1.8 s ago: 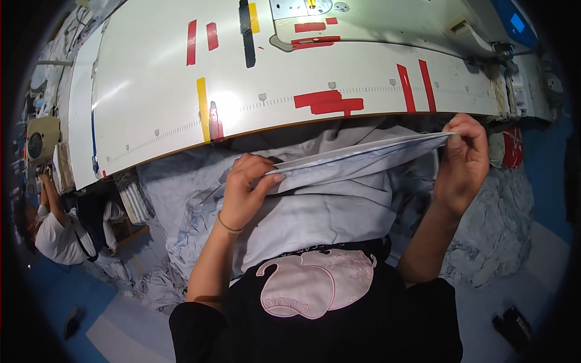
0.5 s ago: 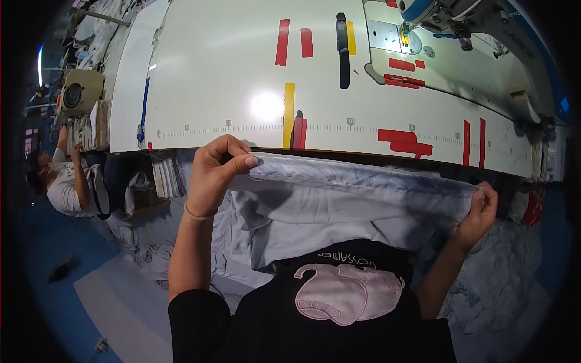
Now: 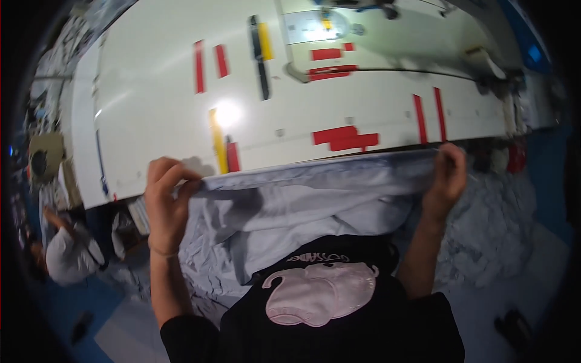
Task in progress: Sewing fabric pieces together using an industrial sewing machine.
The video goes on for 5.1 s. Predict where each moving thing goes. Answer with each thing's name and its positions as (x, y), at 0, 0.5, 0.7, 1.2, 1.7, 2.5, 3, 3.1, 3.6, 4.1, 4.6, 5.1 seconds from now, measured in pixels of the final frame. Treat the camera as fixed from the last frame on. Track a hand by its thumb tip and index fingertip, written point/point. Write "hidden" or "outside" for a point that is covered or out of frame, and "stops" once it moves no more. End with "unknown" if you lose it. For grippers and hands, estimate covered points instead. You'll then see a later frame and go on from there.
light grey-blue fabric garment: (300, 209) (323, 190) (323, 189) (289, 198) (279, 203) (292, 197) (310, 200) (312, 199) (313, 195) (324, 157) (337, 132) (352, 129)
left hand: (189, 184)/(190, 180) (185, 178)/(181, 180) (182, 181)/(179, 181) (193, 182)/(191, 173) (216, 173)/(215, 167) (261, 158)/(261, 157) (287, 149)/(283, 145) (287, 148)/(282, 144) (285, 145)/(277, 143) (294, 68)/(286, 65) (310, 35)/(299, 32) (336, 70)/(331, 52)
right hand: (439, 153)/(441, 152) (414, 139)/(422, 142) (412, 140)/(426, 144) (422, 143)/(436, 149) (426, 141)/(438, 149) (350, 148)/(358, 116) (330, 141)/(335, 145) (333, 140)/(335, 144) (333, 137)/(339, 132) (344, 68)/(360, 73) (372, 59)/(377, 55) (380, 49)/(381, 41)

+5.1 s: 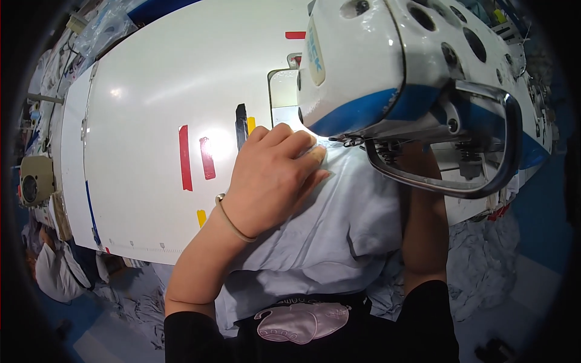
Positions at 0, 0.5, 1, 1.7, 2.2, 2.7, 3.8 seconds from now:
left hand: (322, 177)/(320, 158) (313, 170)/(318, 144) (309, 169)/(318, 140) (317, 181)/(315, 161) (309, 174)/(313, 145) (306, 172)/(311, 140) (294, 172)/(302, 141)
right hand: (372, 131)/(375, 121) (368, 119)/(369, 106) (373, 139)/(369, 128) (369, 133)/(373, 114) (372, 137)/(381, 114) (375, 134)/(382, 110) (364, 119)/(370, 98)

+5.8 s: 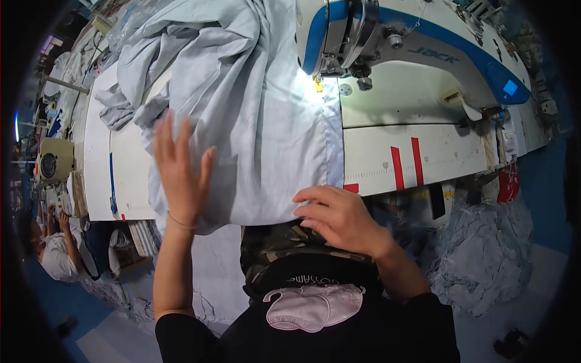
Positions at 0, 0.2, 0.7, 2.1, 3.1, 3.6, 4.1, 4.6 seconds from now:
light grey-blue fabric garment: (241, 109) (241, 121) (245, 134) (252, 153) (254, 158) (234, 129) (235, 118) (238, 102)
left hand: (209, 150)/(189, 119) (185, 170)/(180, 148) (262, 199)/(259, 169) (228, 186)/(229, 182) (332, 244)/(335, 248) (322, 161)/(325, 128) (312, 177)/(327, 147) (315, 164)/(330, 135)
right hand: (306, 225)/(303, 214) (305, 218)/(302, 209) (345, 200)/(347, 190) (334, 241)/(336, 244) (349, 239)/(344, 234) (346, 247)/(340, 243) (356, 252)/(350, 248) (362, 240)/(357, 234)

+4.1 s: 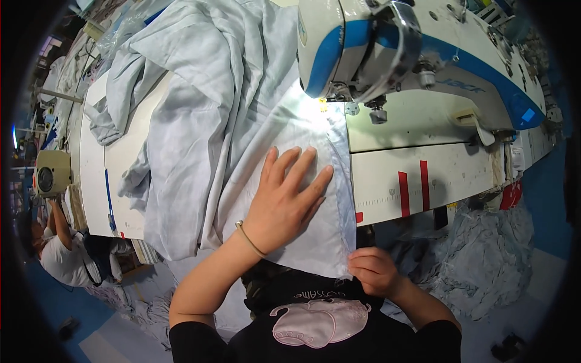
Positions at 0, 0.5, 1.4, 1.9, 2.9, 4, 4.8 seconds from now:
light grey-blue fabric garment: (231, 136) (234, 119) (234, 118) (233, 126) (227, 117) (230, 109) (223, 94)
left hand: (314, 200)/(331, 171) (317, 187)/(334, 157) (310, 175)/(332, 146) (325, 195)/(344, 159) (302, 177)/(322, 147) (307, 194)/(329, 168) (268, 74)/(280, 72)
right hand: (357, 273)/(352, 270) (364, 262)/(359, 257) (365, 248)/(359, 244) (356, 250)/(349, 241) (352, 225)/(344, 215) (357, 207)/(349, 202) (354, 175)/(343, 169)

